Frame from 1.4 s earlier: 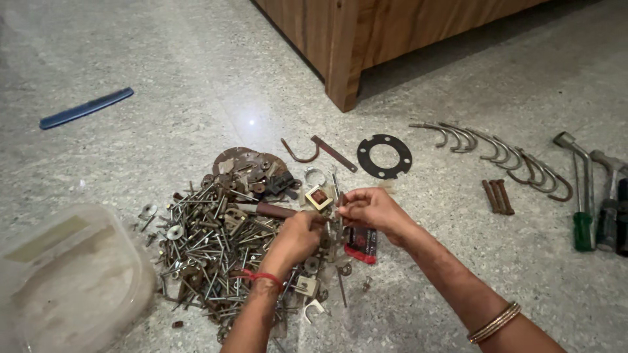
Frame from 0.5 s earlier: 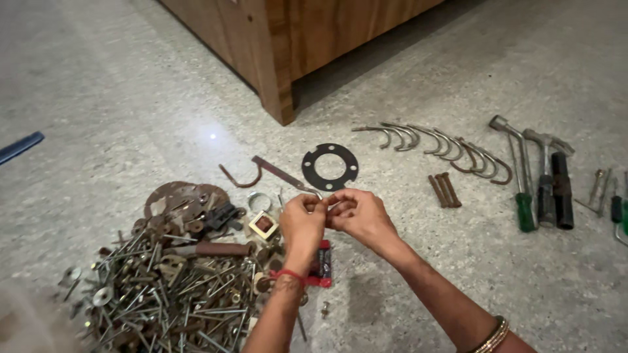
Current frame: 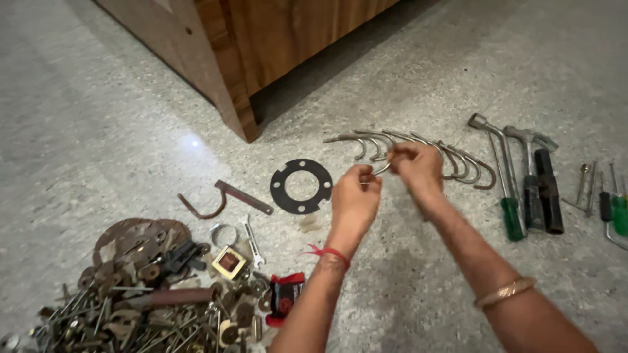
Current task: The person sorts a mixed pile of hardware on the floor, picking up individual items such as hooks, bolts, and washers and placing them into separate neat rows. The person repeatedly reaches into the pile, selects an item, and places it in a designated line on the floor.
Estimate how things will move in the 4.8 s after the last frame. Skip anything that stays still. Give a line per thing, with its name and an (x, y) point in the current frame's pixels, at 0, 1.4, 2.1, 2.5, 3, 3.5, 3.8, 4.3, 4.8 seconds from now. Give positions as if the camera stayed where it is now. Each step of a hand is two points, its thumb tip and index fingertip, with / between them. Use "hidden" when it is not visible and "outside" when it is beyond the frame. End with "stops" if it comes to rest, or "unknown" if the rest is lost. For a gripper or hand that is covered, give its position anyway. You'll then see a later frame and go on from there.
curved steel hook: (384, 168) (406, 148) stops
long rusty bolt: hidden hidden hidden hidden hidden (135, 339) (142, 331) (166, 308) (353, 207)
left hand: (377, 178)/(370, 170) (317, 202)/(310, 189) (167, 327)/(165, 314) (157, 333)/(155, 316) (158, 333)/(156, 316) (143, 326)/(153, 319) (137, 319)/(151, 317) (159, 286)/(177, 288) (300, 249)/(296, 238)
right hand: (395, 158)/(389, 152) (329, 169)/(330, 159) (202, 323)/(193, 323) (210, 327)/(209, 329) outside (162, 341)/(166, 333) (186, 297)/(169, 285) (200, 301)/(195, 288) (366, 214)/(369, 209)

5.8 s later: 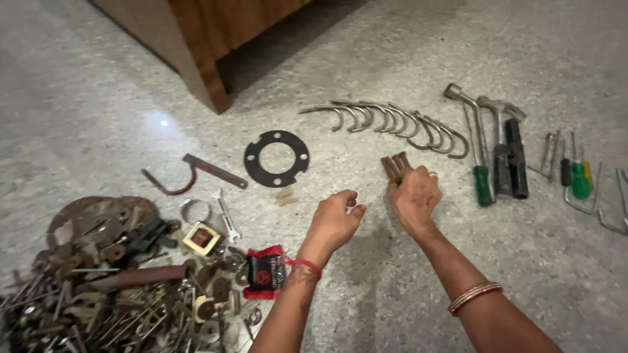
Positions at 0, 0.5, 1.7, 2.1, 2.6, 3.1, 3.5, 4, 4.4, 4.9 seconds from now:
long rusty bolt: hidden hidden hidden (103, 333) (124, 298) (277, 192) (376, 169) (386, 167) (386, 174) (385, 184)
left hand: (363, 206)/(355, 196) (254, 238)/(247, 225) (83, 345)/(80, 328) (98, 333)/(100, 320) (118, 291)/(117, 289) (249, 231)/(245, 215) (343, 217)/(340, 199) (363, 211)/(360, 193) (324, 213)/(323, 192) (165, 277)/(167, 260)
right hand: (396, 180)/(405, 176) (283, 194)/(284, 190) outside/(116, 352) (119, 338)/(121, 335) (154, 308)/(140, 293) (282, 206)/(289, 191) (385, 178)/(387, 171) (391, 179)/(394, 172) (351, 181)/(354, 175) (169, 274)/(164, 261)

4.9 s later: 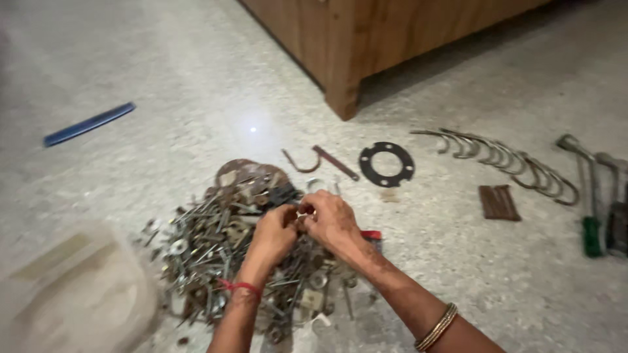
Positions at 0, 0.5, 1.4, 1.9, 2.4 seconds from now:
short rusty bolt: hidden hidden (226, 250) (277, 224) (410, 194)
left hand: (296, 222)/(297, 211) (198, 263)/(199, 254) (213, 262)/(220, 252) (275, 240)/(277, 232) (386, 217)/(386, 208)
right hand: (305, 217)/(304, 207) (220, 279)/(215, 277) (227, 245)/(226, 238) (277, 234)/(277, 214) (410, 199)/(415, 190)

